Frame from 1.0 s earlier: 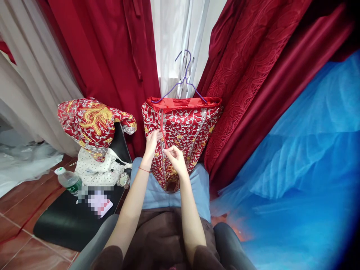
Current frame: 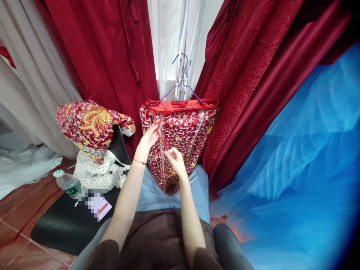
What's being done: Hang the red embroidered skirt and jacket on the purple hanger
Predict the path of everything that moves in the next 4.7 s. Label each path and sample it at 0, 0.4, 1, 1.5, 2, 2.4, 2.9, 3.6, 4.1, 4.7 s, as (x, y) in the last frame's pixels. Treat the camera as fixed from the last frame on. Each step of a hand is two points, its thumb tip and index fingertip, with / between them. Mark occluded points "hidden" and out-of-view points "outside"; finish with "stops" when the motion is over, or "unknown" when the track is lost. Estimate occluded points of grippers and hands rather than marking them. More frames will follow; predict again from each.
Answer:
left hand: (157, 125)/(158, 122) (155, 124)/(157, 120) (153, 125)/(152, 127) (151, 130)/(151, 131) (156, 142)/(153, 141) (148, 137)/(149, 136) (151, 118)/(154, 126) (152, 109)/(154, 104) (143, 86)/(143, 93) (153, 104)/(146, 99)
right hand: (165, 151)/(168, 155) (165, 151)/(168, 156) (167, 152)/(170, 156) (167, 151)/(169, 155) (166, 150)/(167, 151) (170, 149)/(169, 150) (153, 115)/(151, 122) (199, 110)/(201, 104) (201, 93)/(200, 97) (160, 108)/(164, 113)

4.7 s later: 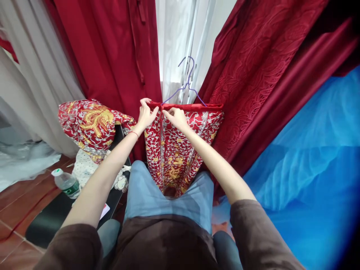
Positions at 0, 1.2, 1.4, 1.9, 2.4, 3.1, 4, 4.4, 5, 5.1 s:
left hand: (157, 107)/(151, 101) (143, 106)/(143, 110) (152, 104)/(154, 109) (153, 109)/(154, 109) (151, 96)/(153, 98) (166, 113)/(162, 116) (149, 103)/(149, 105) (145, 103)/(146, 106) (159, 109)/(156, 107) (162, 108)/(159, 107)
right hand: (164, 111)/(168, 116) (180, 105)/(178, 109) (179, 107)/(176, 115) (166, 121)/(166, 122) (165, 104)/(160, 107) (163, 112)/(162, 111) (175, 107)/(174, 106) (180, 106)/(176, 105) (172, 106)/(174, 104) (166, 106)/(166, 103)

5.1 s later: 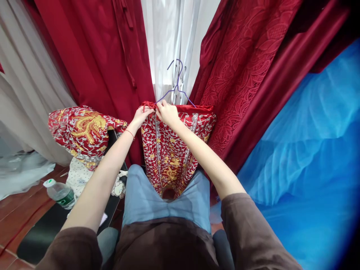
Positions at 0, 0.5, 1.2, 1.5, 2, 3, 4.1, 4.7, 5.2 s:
red embroidered skirt: (174, 149) (174, 148) (171, 147) (172, 147) (170, 147) (193, 144) stops
red and gold embroidered jacket: (82, 133) (82, 133) (82, 133) (82, 133) (82, 133) (137, 139) (155, 161) (147, 151) (163, 151)
left hand: (154, 110)/(151, 109) (151, 114)/(149, 112) (147, 106)/(148, 103) (148, 106)/(147, 106) (144, 107)/(139, 101) (154, 113)/(154, 95) (144, 122)/(149, 125) (140, 112)/(139, 118) (164, 124)/(137, 106)
right hand: (158, 108)/(158, 105) (152, 110)/(149, 108) (183, 110)/(185, 100) (202, 109)/(201, 108) (200, 106)/(201, 101) (166, 99)/(166, 92) (169, 133)/(173, 133) (160, 153)/(160, 150) (177, 110)/(175, 112)

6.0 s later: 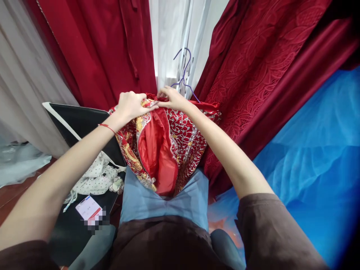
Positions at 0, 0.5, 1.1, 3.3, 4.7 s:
red embroidered skirt: (188, 144) (179, 144) (178, 140) hidden (183, 142)
red and gold embroidered jacket: (147, 146) (119, 120) (122, 118) (136, 123) (148, 133)
purple hanger: (183, 80) (185, 78) (191, 69) hidden (187, 76)
left hand: (155, 107)/(143, 104) (121, 66)/(109, 66) (125, 64)/(117, 63) (134, 103)/(128, 106) (168, 99)/(160, 100)
right hand: (157, 102)/(157, 98) (152, 98)/(158, 97) (165, 103)/(172, 109) unknown

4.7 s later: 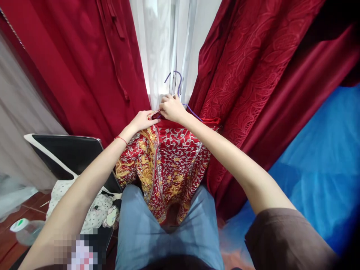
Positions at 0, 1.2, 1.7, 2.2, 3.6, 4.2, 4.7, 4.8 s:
red embroidered skirt: (180, 167) (182, 195) stops
red and gold embroidered jacket: (141, 159) (143, 158) (143, 159) (145, 156) (142, 154) (138, 156) (133, 155) (132, 154)
purple hanger: (177, 97) (173, 103) stops
left hand: (160, 121)/(152, 121) (165, 109)/(158, 116) (172, 116)/(160, 116) (164, 109)/(153, 111) unknown
right hand: (162, 109)/(160, 109) (177, 125)/(175, 125) (180, 131)/(178, 132) (193, 99)/(188, 99) (202, 116)/(203, 119) (209, 117)/(205, 116) (211, 133)/(215, 137) (220, 129)/(217, 130)

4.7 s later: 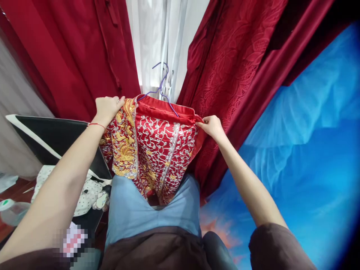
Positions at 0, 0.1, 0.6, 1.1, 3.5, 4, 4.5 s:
red and gold embroidered jacket: (125, 139) (124, 137) (144, 138) (150, 142) (155, 134) stops
left hand: (123, 97)/(118, 104) (123, 97)/(118, 105) (126, 100)/(119, 108) (130, 105)/(122, 111) (155, 181)/(154, 183) (156, 183)/(151, 187) (157, 180)/(152, 184)
right hand: (195, 122)/(199, 126) (203, 118)/(201, 119) (178, 137)/(173, 133) (162, 134)/(161, 128) (164, 177)/(168, 181) (167, 177)/(169, 185) (157, 180)/(162, 186)

